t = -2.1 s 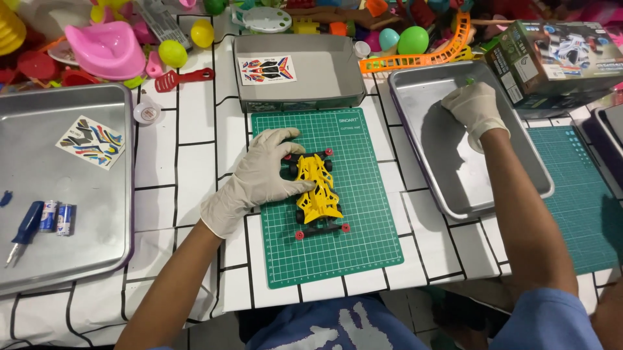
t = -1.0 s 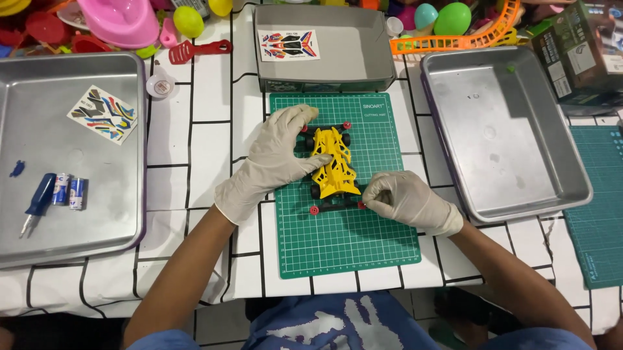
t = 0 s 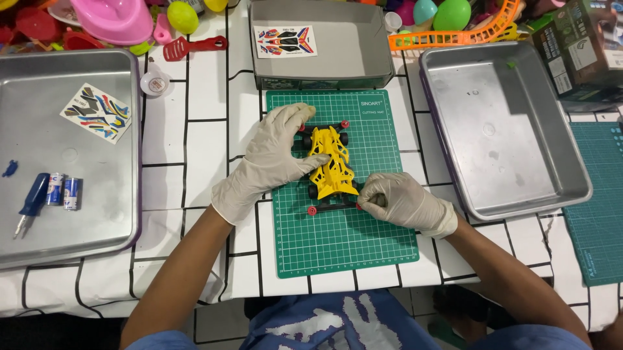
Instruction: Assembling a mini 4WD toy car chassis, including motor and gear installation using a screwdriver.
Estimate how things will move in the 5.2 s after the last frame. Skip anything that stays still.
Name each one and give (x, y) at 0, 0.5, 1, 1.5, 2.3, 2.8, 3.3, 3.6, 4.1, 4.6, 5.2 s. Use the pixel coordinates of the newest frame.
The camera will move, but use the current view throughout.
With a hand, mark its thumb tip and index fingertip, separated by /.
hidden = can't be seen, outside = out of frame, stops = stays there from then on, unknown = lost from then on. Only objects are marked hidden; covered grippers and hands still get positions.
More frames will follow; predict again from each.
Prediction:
yellow mini 4WD toy car: (330, 165) (330, 165) (330, 165) (330, 165) (330, 161) (328, 162) (330, 151) stops
small metal screw: (469, 92) (469, 92) (469, 92) (469, 92) hidden hidden (324, 198) (318, 195) hidden hidden hidden
left hand: (329, 163)/(315, 113) (329, 163)/(315, 113) (329, 164)/(315, 114) (327, 161)/(314, 115) (324, 155)/(313, 115) (327, 177)/(315, 113) (333, 169)/(310, 104) stops
right hand: (359, 204)/(362, 204) (361, 201)/(361, 198) (360, 205)/(361, 201) (360, 208)/(371, 211) (467, 90)/(468, 91) (477, 84)/(468, 85) (329, 201)/(331, 198) (322, 194)/(324, 191) (320, 196)/(323, 195) stops

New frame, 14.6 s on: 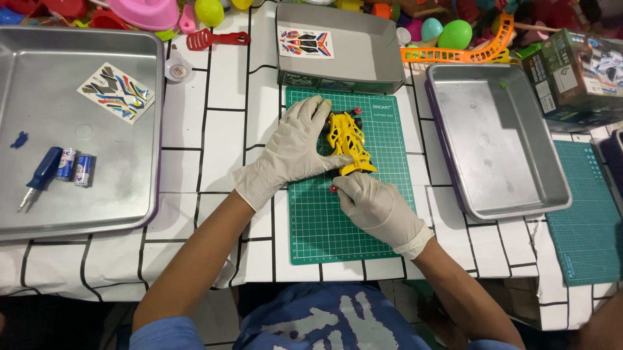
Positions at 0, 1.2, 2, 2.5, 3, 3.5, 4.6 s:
blue-handled screwdriver: (41, 176) (41, 176) (40, 171) (332, 160) (442, 154) (414, 154) (411, 158)
left hand: (351, 166)/(330, 102) (336, 141)/(322, 95) (24, 186)/(29, 187) (319, 159)/(316, 154) (386, 162)/(383, 148) (360, 155)/(369, 126) (359, 157)/(365, 111)
right hand: (338, 193)/(348, 195) (387, 208)/(393, 184) (387, 214)/(395, 188) (424, 199)/(428, 183) (441, 142)/(421, 148) (410, 152)/(390, 162) (394, 163)/(392, 138)

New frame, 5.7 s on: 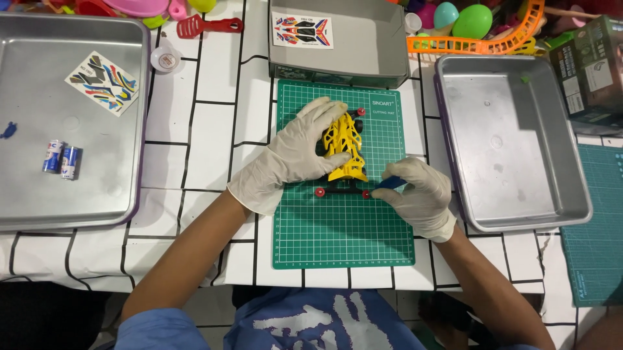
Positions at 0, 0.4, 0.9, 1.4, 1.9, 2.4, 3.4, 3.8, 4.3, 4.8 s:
yellow mini 4WD toy car: (343, 151) (342, 162) (342, 157) (345, 161) (357, 163) (340, 179) stops
blue-handled screwdriver: (389, 184) (399, 95) (390, 88) (396, 85) (402, 84) (393, 105) hidden hidden hidden hidden
left hand: (348, 163)/(345, 110) (350, 167)/(348, 119) (354, 170)/(346, 122) (352, 133)/(350, 106) (355, 118)/(358, 115) (345, 114)/(349, 109) (340, 114)/(341, 105) (303, 91)/(303, 78) (306, 120)/(319, 113) (311, 105)/(314, 94)
right hand: (367, 188)/(387, 164) (400, 83)/(421, 49) (400, 75)/(409, 50) (415, 67)/(422, 48) (426, 65)/(428, 48) (375, 104)/(388, 89) (356, 112)/(355, 106) (358, 107)/(354, 100) (340, 120)/(333, 114) (329, 104)/(325, 101)

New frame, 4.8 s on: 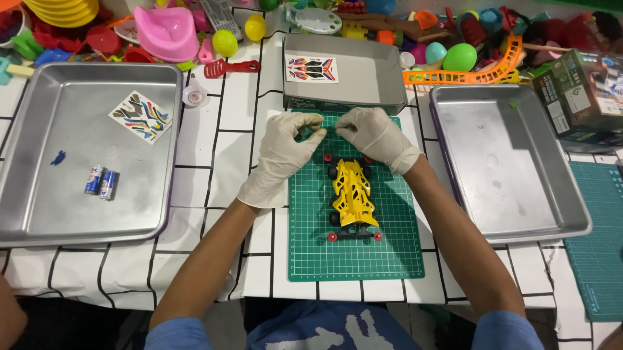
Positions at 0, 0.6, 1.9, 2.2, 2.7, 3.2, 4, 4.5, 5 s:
left hand: (324, 130)/(326, 120) (334, 138)/(337, 134) (350, 197)/(340, 154) stops
right hand: (338, 129)/(335, 127) (336, 138)/(333, 134) (370, 158)/(367, 154) stops

